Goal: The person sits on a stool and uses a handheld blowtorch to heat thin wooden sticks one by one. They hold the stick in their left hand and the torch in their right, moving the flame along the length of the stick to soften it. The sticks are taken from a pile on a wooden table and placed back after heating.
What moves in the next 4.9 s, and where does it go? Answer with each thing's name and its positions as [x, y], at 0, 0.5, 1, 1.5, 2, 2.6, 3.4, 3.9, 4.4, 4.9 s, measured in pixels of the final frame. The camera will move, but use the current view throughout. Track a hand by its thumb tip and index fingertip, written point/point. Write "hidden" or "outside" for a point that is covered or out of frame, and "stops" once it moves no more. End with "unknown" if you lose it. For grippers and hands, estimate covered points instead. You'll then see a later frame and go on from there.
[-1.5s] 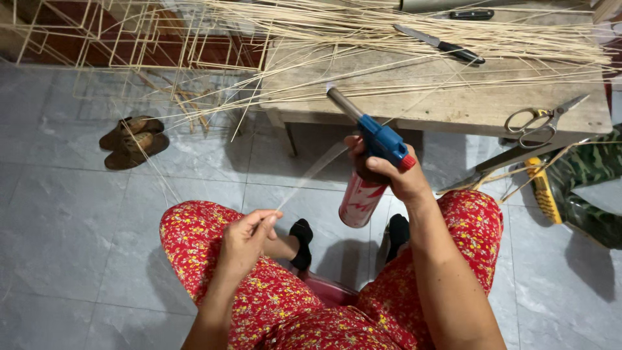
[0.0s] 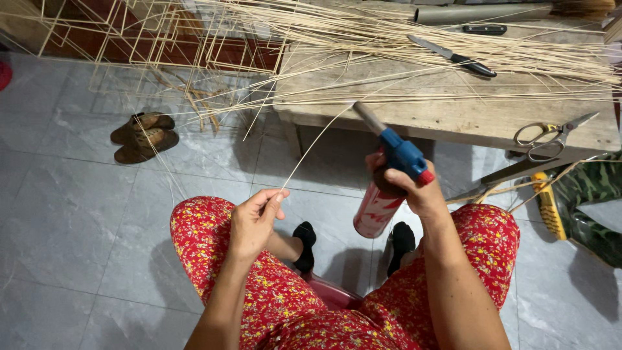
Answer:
blue blowtorch with red gas canister: [394, 175] [395, 170] [401, 180] [471, 134] [402, 165] [373, 201] [401, 172] [369, 204] [371, 171] [361, 163]
thin wooden stick: [335, 119] [364, 157] [402, 136] [395, 145] [345, 125] [342, 117] [346, 116] [345, 115] [368, 122] [336, 149]
left hand: [282, 196]/[286, 189] [299, 226]/[306, 218] [293, 234]/[302, 227] [277, 227]/[285, 219] [283, 188]/[289, 185] [285, 180]/[290, 178] [286, 184]/[292, 178] [286, 183]/[293, 180] [314, 198]/[321, 193] [299, 215]/[308, 203]
right hand: [387, 175]/[382, 154] [393, 175]/[383, 141] [381, 221]/[377, 176] [461, 136]/[464, 108] [394, 169]/[391, 147] [360, 212]/[354, 199] [391, 172]/[388, 153] [359, 219]/[350, 202] [364, 177]/[356, 152] [354, 167]/[345, 146]

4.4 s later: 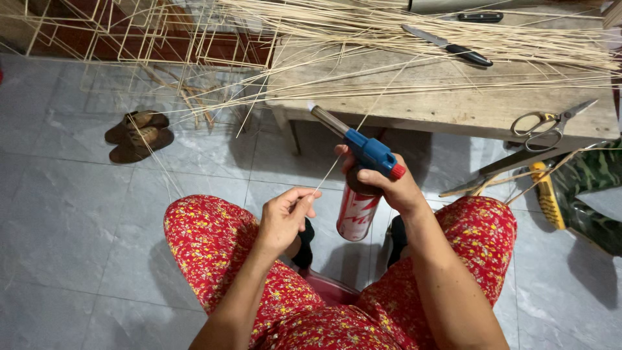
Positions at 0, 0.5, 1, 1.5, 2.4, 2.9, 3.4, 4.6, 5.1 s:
blue blowtorch with red gas canister: [366, 170] [356, 162] [350, 166] [363, 150] [350, 193] [339, 200] [338, 197] [383, 153] [373, 155]
thin wooden stick: [363, 120] [332, 148] [324, 157] [337, 156] [306, 114] [305, 119] [306, 119] [312, 114] [336, 137]
left hand: [311, 198]/[317, 193] [296, 216]/[305, 203] [293, 214]/[300, 194] [270, 231]/[279, 220] [264, 184]/[272, 176] [265, 181]/[271, 168] [267, 181]/[271, 177] [268, 184]/[272, 182] [271, 206]/[277, 202]
right hand: [360, 176]/[352, 151] [350, 166]/[341, 145] [344, 174]/[332, 147] [354, 150]/[351, 128] [339, 207]/[331, 191] [329, 214]/[323, 201] [327, 210]/[321, 197] [375, 149]/[375, 135] [368, 155]/[360, 130]

